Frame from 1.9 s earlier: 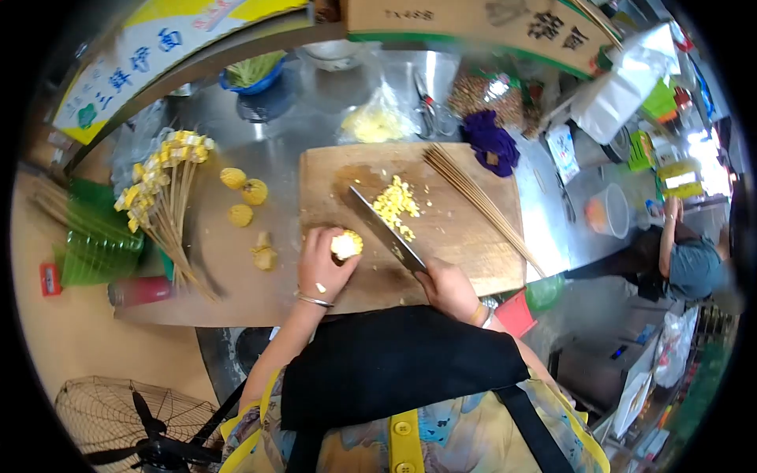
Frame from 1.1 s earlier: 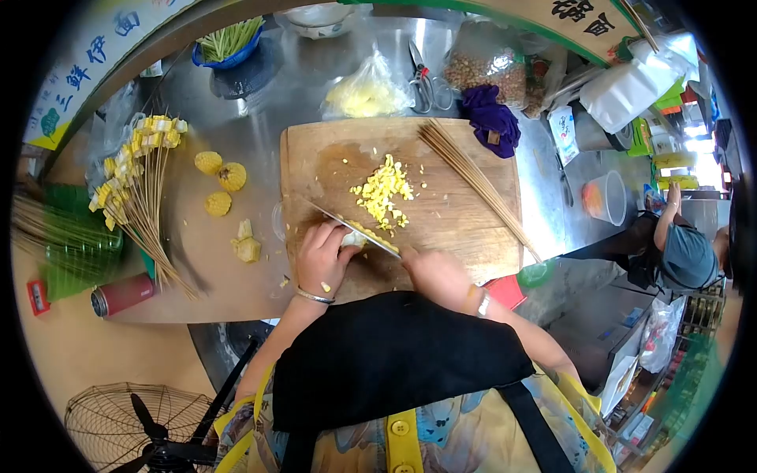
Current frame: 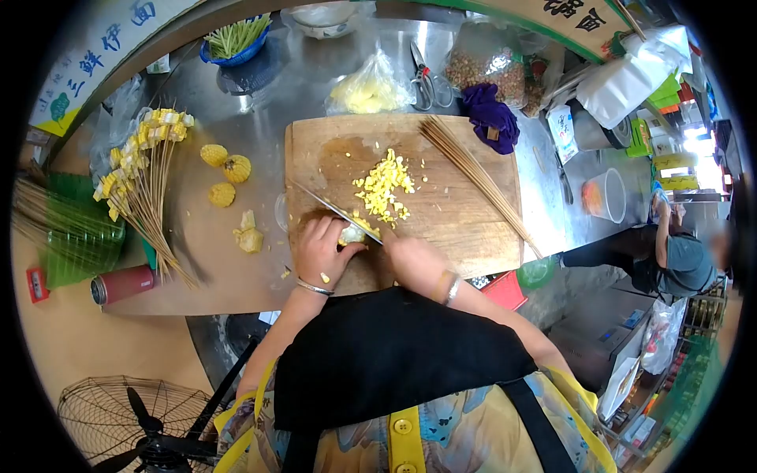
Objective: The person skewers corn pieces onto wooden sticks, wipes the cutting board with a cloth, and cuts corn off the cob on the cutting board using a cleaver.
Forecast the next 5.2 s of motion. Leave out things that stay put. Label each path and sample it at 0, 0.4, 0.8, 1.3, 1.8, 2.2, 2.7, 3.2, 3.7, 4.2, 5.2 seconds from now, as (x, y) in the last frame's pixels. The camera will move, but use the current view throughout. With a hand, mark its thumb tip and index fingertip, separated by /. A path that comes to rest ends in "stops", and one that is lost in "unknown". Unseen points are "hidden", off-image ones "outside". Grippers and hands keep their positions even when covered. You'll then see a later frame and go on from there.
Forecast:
steel cleaver: (338, 213) (358, 206) (352, 221) (355, 207) (337, 206) (361, 205) (342, 204) (354, 208) (343, 225) (348, 188) (344, 217)
left hand: (360, 245)/(345, 227) (358, 250)/(347, 226) (359, 248)/(348, 232) (363, 244)/(348, 226) (361, 243)/(348, 224) (351, 246)/(339, 221) (352, 243)/(336, 224) (350, 250)/(335, 227) (347, 245)/(333, 225) (349, 238)/(328, 223) (355, 243)/(340, 227)
right hand: (391, 252)/(394, 245) (406, 255)/(409, 245) (399, 265)/(407, 258) (404, 253)/(408, 244) (382, 239)/(383, 234) (409, 250)/(410, 244) (382, 249)/(391, 246) (402, 259)/(407, 249) (400, 266)/(403, 258) (386, 239)/(393, 229) (387, 258)/(387, 249)

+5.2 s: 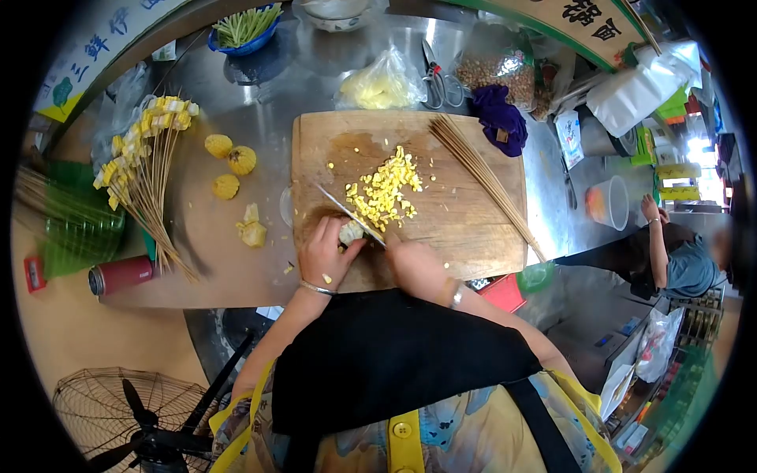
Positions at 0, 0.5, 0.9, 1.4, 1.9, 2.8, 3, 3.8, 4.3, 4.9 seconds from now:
steel cleaver: (351, 214) (359, 187) (390, 188) (397, 198) (380, 235) (358, 241) (361, 239) (376, 231) (345, 216) (355, 207)
partly stripped corn cob piece: (350, 233) (256, 237) (235, 229) stops
yellow corn cob piece: (225, 186) (225, 186) (224, 187) (288, 209) (364, 233) (361, 229) stops
left hand: (361, 240)/(347, 223) (260, 242)/(249, 224) (223, 197)/(206, 185) (296, 223)/(280, 202) (363, 248)/(358, 234) (351, 253)/(351, 238) (353, 248)/(353, 233) (362, 237)/(351, 230) stops
right hand: (393, 257)/(394, 248) (404, 244)/(413, 236) (429, 239)/(436, 236) (436, 243)/(442, 238) (439, 273)/(442, 264) (425, 275)/(426, 268) (428, 273)/(429, 268) (434, 277)/(436, 263) (409, 258)/(406, 247) (396, 241)/(390, 226)

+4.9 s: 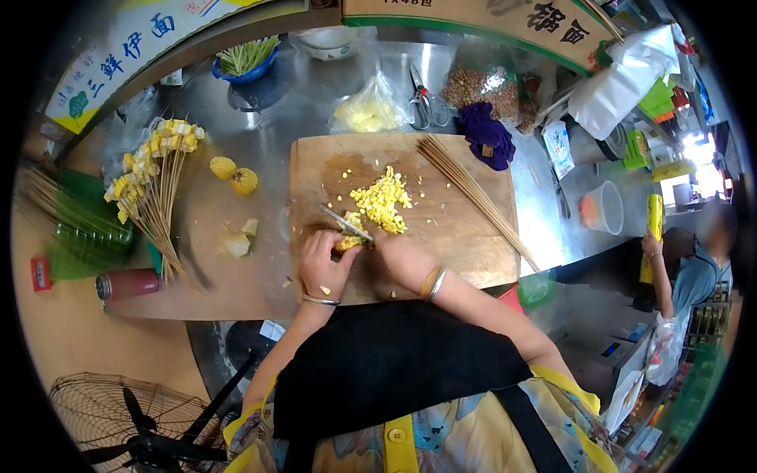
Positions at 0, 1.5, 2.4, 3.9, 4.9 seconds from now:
steel cleaver: (347, 222) (356, 230) (358, 234) (343, 226) (352, 232)
left hand: (356, 247)/(341, 240) (356, 249)/(347, 238) (355, 253)/(344, 244) (354, 256)/(345, 246) (244, 190)/(231, 173)
right hand: (386, 253)/(380, 240) (419, 280)/(412, 262) (421, 283)/(414, 266) (386, 261)/(388, 254) (402, 267)/(406, 259)

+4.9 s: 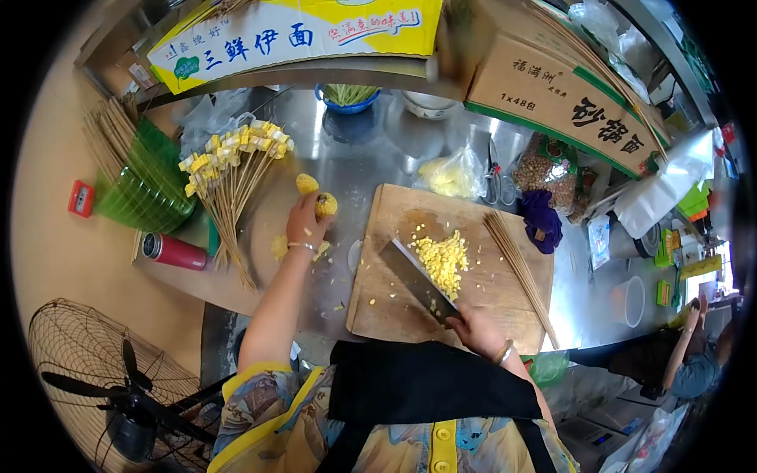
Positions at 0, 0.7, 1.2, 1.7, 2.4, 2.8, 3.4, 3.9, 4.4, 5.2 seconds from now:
steel cleaver: (418, 279) (433, 284) (417, 289) (428, 253) (410, 284) (423, 261) (410, 289) (429, 267) (408, 291) (416, 278)
corn cob piece with dark tip: (325, 205) (419, 288) (419, 283) (416, 286) (413, 286) (413, 291) (410, 290) (408, 290) stops
left hand: (326, 213)/(319, 194) (412, 300)/(415, 277) (411, 298)/(411, 287) (407, 301)/(412, 291) (408, 300)/(406, 288) (409, 302)/(413, 289) (404, 302)/(402, 290) (403, 303)/(408, 282) (399, 299)/(395, 288) (403, 302)/(396, 286)
right hand: (451, 319)/(456, 313) (464, 328)/(468, 322) (466, 333)/(462, 321) (452, 302)/(456, 293) (457, 326)/(454, 316) (450, 307)/(454, 301) (454, 334)/(453, 323) (455, 315)/(459, 307) (449, 334)/(450, 324) (451, 326)/(454, 319)

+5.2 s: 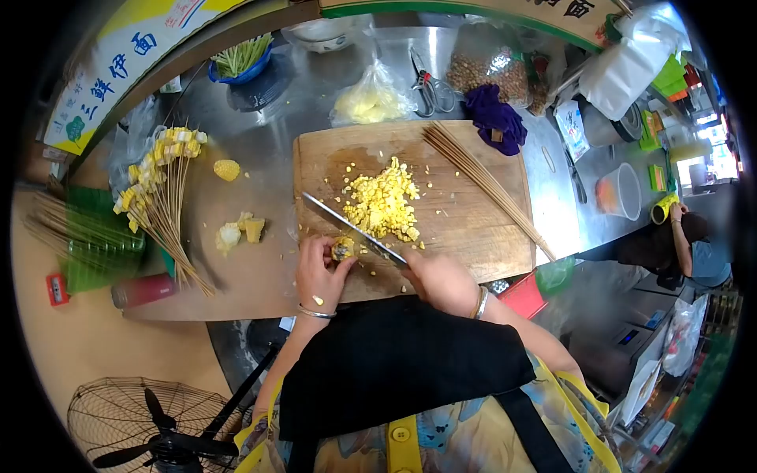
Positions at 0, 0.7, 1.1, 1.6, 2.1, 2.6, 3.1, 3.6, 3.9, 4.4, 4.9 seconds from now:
steel cleaver: (352, 229) (339, 238) (337, 241) (346, 220) (343, 247) (344, 261) (364, 221) (374, 208) (365, 231) (340, 238) (358, 220)
corn cob piece with dark tip: (343, 248) (346, 253) (345, 255) (346, 259) (348, 260) (258, 252) stops
tapered yellow corn cob piece: (226, 170) (226, 170) (226, 170) (226, 170) (226, 170) (226, 170) (222, 170) (337, 240) (347, 248) stops
left hand: (350, 259)/(336, 245) (349, 261)/(339, 249) (346, 264)/(339, 251) (343, 273)/(340, 258) (346, 272)/(344, 257) (258, 262)/(245, 257) (226, 178)/(212, 172) (339, 252)/(331, 227) (350, 259)/(338, 242) (348, 256)/(340, 247) (352, 254)/(338, 235)
right hand: (410, 273)/(412, 263) (397, 269)/(390, 257) (396, 271)/(392, 264) (394, 264)/(399, 254) (400, 277)/(395, 266) (402, 282)/(401, 269) (418, 263)/(427, 259) (416, 259)/(421, 252) (414, 274)/(419, 266) (400, 276)/(398, 265) (408, 263)/(413, 257)

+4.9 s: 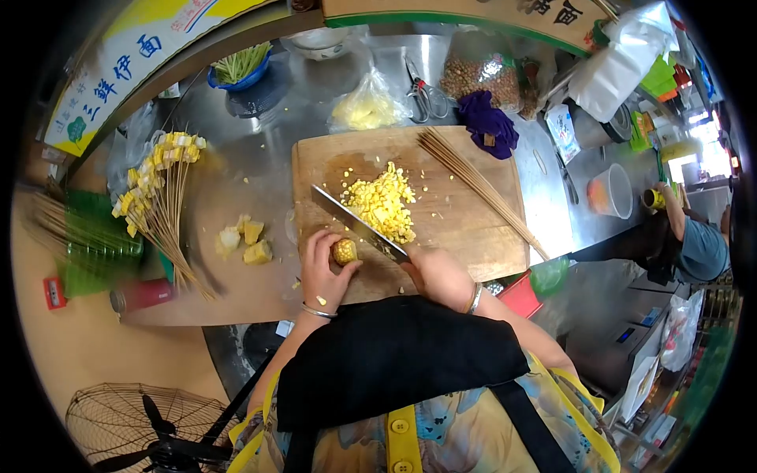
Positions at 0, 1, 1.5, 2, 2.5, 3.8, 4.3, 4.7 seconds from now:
steel cleaver: (357, 222) (356, 231) (340, 231) (350, 252) (330, 238) (348, 242) (344, 226) (334, 266)
left hand: (352, 256)/(338, 238) (352, 263)/(349, 250) (351, 262)/(353, 255) (352, 267)/(343, 254) (348, 266)/(342, 254) (346, 262)/(335, 255) (338, 264)/(329, 255) (335, 265)/(322, 250)
right hand: (406, 263)/(411, 257) (416, 273)/(414, 266) (387, 265)/(390, 256) (412, 282)/(407, 269) (386, 269)/(380, 258) (407, 284)/(400, 270) (393, 270)/(394, 262) (405, 296)/(398, 284)

